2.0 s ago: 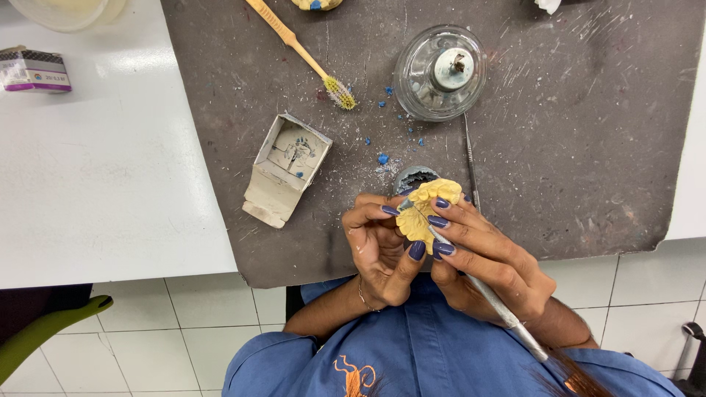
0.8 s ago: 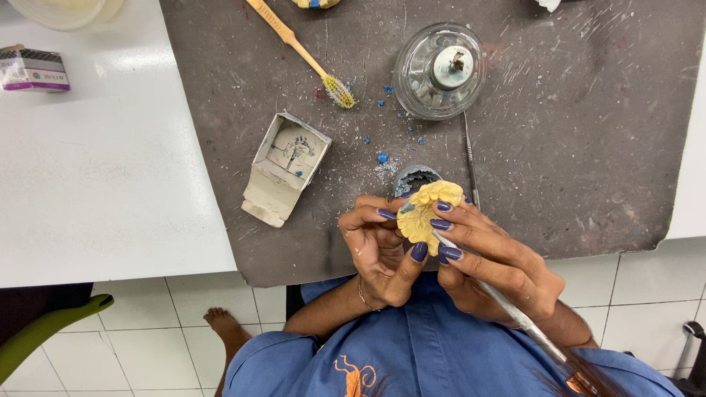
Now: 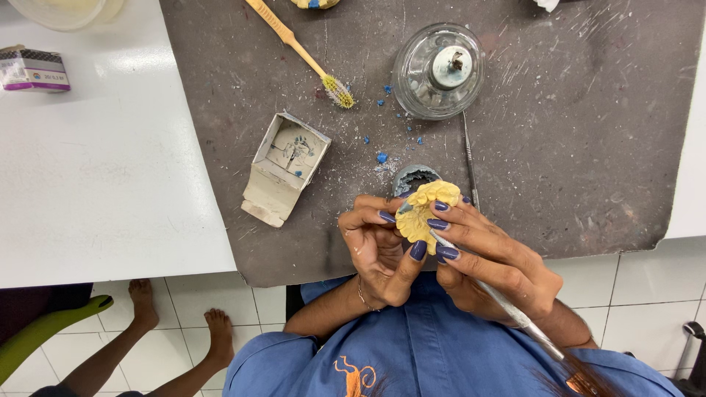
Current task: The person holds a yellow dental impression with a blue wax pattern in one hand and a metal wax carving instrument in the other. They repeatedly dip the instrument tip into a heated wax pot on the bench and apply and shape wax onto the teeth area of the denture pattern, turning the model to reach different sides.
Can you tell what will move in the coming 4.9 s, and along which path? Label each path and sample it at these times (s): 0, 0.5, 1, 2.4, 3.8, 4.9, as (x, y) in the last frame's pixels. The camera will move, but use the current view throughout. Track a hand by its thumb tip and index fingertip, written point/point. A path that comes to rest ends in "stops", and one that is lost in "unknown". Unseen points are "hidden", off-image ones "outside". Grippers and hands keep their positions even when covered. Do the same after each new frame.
yellow dental cast with blue wax: (425, 215) (424, 215) (424, 216) (437, 204) (432, 213) (407, 223)
silver-handled wax carving knife: (498, 296) (493, 294) (495, 295) (619, 282) (549, 260) (539, 267)
left hand: (419, 245)/(383, 215) (418, 246)/(380, 222) (419, 247)/(378, 224) (417, 233)/(386, 202) (418, 249)/(412, 189) (408, 261)/(383, 210)
right hand: (440, 272)/(456, 255) (441, 269)/(455, 252) (442, 269)/(456, 251) (584, 258)/(591, 238) (491, 229)/(513, 211) (474, 242)/(485, 227)

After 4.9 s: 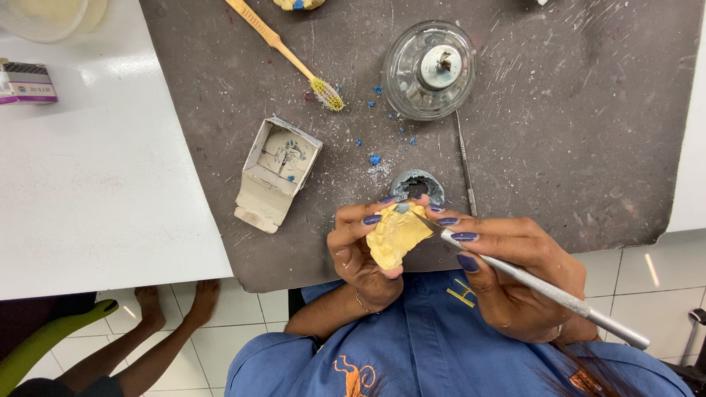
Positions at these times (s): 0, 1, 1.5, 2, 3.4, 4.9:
silver-handled wax carving knife: (532, 281) (522, 281) (523, 286) (526, 293) (568, 283) (524, 266)
left hand: (399, 274)/(372, 221) (410, 273)/(380, 219) (411, 274)/(381, 222) (412, 275)/(383, 224) (393, 261)/(376, 211) (395, 259)/(372, 210)
right hand: (465, 254)/(476, 239) (448, 257)/(470, 239) (448, 257)/(470, 241) (449, 260)/(472, 248) (489, 242)/(496, 230) (446, 235)/(451, 222)

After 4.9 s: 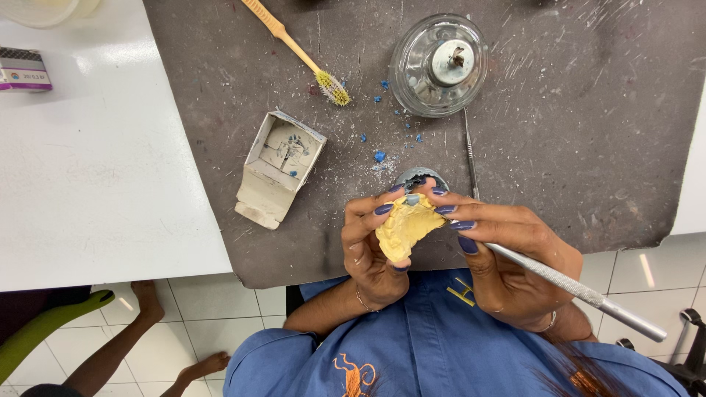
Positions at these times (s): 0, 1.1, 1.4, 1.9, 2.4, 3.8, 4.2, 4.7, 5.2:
yellow dental cast with blue wax: (407, 226) (407, 227) (405, 224) (406, 198) (418, 191) (426, 191) (423, 189) (423, 190) (423, 201)
silver-handled wax carving knife: (545, 273) (542, 275) (540, 273) (606, 275) (530, 266) (512, 278) (507, 274) (512, 264) (609, 264)
left hand: (407, 261)/(383, 210) (407, 262)/(384, 211) (407, 259)/(381, 207) (388, 240)/(379, 166) (404, 225)/(400, 158) (424, 224)/(408, 163) (420, 223)/(406, 162) (418, 225)/(402, 164) (405, 232)/(416, 167)
right hand: (463, 240)/(469, 226) (462, 239)/(469, 227) (464, 247)/(469, 236) (593, 282)/(572, 243) (447, 244)/(470, 216) (449, 243)/(467, 232) (444, 239)/(463, 229) (449, 230)/(470, 224) (561, 241)/(583, 224)

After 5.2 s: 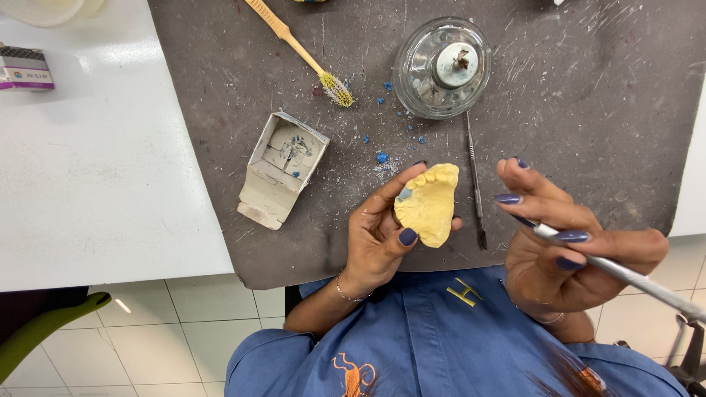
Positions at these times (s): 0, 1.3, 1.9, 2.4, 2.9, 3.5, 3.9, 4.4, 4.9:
yellow dental cast with blue wax: (428, 204) (438, 216) (436, 230) (423, 223) (411, 220) (435, 232) (442, 238) (446, 240) (450, 244)
silver-handled wax carving knife: (612, 268) (598, 295) (575, 302) (575, 253) (567, 250) (596, 285) (593, 311) (597, 320) (606, 324)
left hand: (410, 234)/(420, 170) (439, 246)/(433, 202) (441, 273)/(426, 208) (459, 261)/(398, 204) (449, 252)/(383, 193) (453, 256)/(422, 207) (449, 265)/(441, 211) (452, 269)/(447, 210) (456, 278)/(451, 214)
right hand: (565, 245)/(587, 228) (508, 274)/(521, 261) (505, 275)/(524, 262) (503, 241)/(514, 222) (492, 230)/(507, 216) (507, 265)/(519, 252) (508, 281)/(522, 279) (511, 288)/(530, 281) (524, 290)/(537, 285)

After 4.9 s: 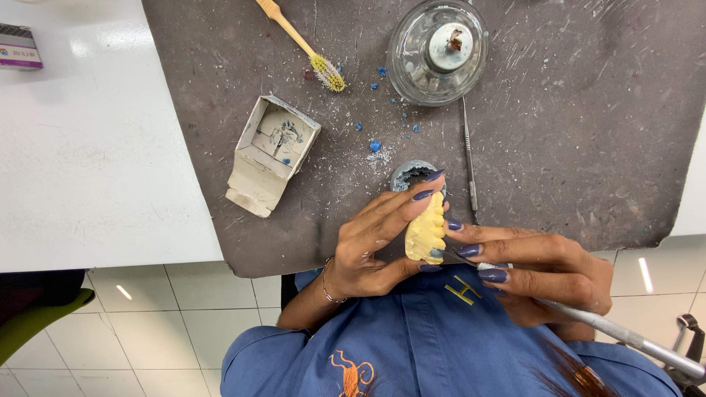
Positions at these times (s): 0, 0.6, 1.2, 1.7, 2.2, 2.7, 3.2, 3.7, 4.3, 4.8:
yellow dental cast with blue wax: (426, 230) (423, 232) (415, 233) (414, 218) (423, 176) (418, 178) (418, 177) (416, 178) (411, 180) (417, 187)
silver-handled wax carving knife: (580, 315) (575, 314) (566, 298) (580, 273) (532, 269) (514, 282) (514, 280) (509, 281) (499, 284) (568, 263)
left hand: (433, 267)/(427, 198) (431, 273)/(425, 197) (424, 274)/(418, 197) (409, 231)/(402, 182) (398, 206)/(398, 182) (397, 215)/(389, 188) (395, 215)/(387, 192) (394, 214)/(386, 194) (390, 215)/(380, 192) (387, 209)/(391, 188)
right hand: (498, 280)/(511, 275) (514, 299)/(509, 279) (473, 265)/(482, 265) (511, 249)/(518, 230) (472, 232)/(504, 219) (452, 242)/(477, 228) (450, 241)/(466, 229) (446, 242)/(473, 232) (436, 248)/(464, 238) (541, 275)/(494, 238)

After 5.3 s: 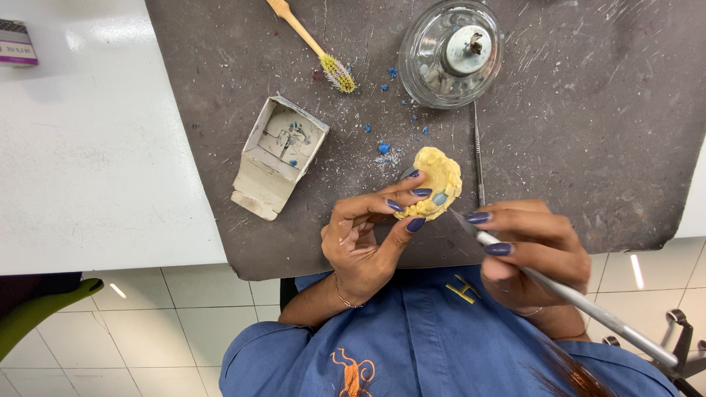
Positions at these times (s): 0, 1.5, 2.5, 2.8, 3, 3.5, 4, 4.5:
yellow dental cast with blue wax: (435, 184) (448, 192) (441, 195) (444, 195) (447, 203) (441, 205) (438, 199) (437, 199)
silver-handled wax carving knife: (563, 290) (573, 291) (575, 296) (579, 286) (652, 310) (523, 301) (509, 312) (503, 302)
left hand: (415, 219)/(391, 203) (427, 231)/(401, 219) (424, 236)/(402, 223) (424, 233)/(414, 213) (423, 231)/(425, 209) (417, 236)/(411, 201) (415, 236)/(402, 207) (412, 234)/(401, 208)
right hand: (482, 264)/(505, 243) (493, 270)/(512, 247) (494, 268)/(511, 252) (513, 291)/(522, 256) (626, 321)/(586, 255) (472, 264)/(496, 260) (451, 276)/(476, 267) (447, 265)/(472, 261)

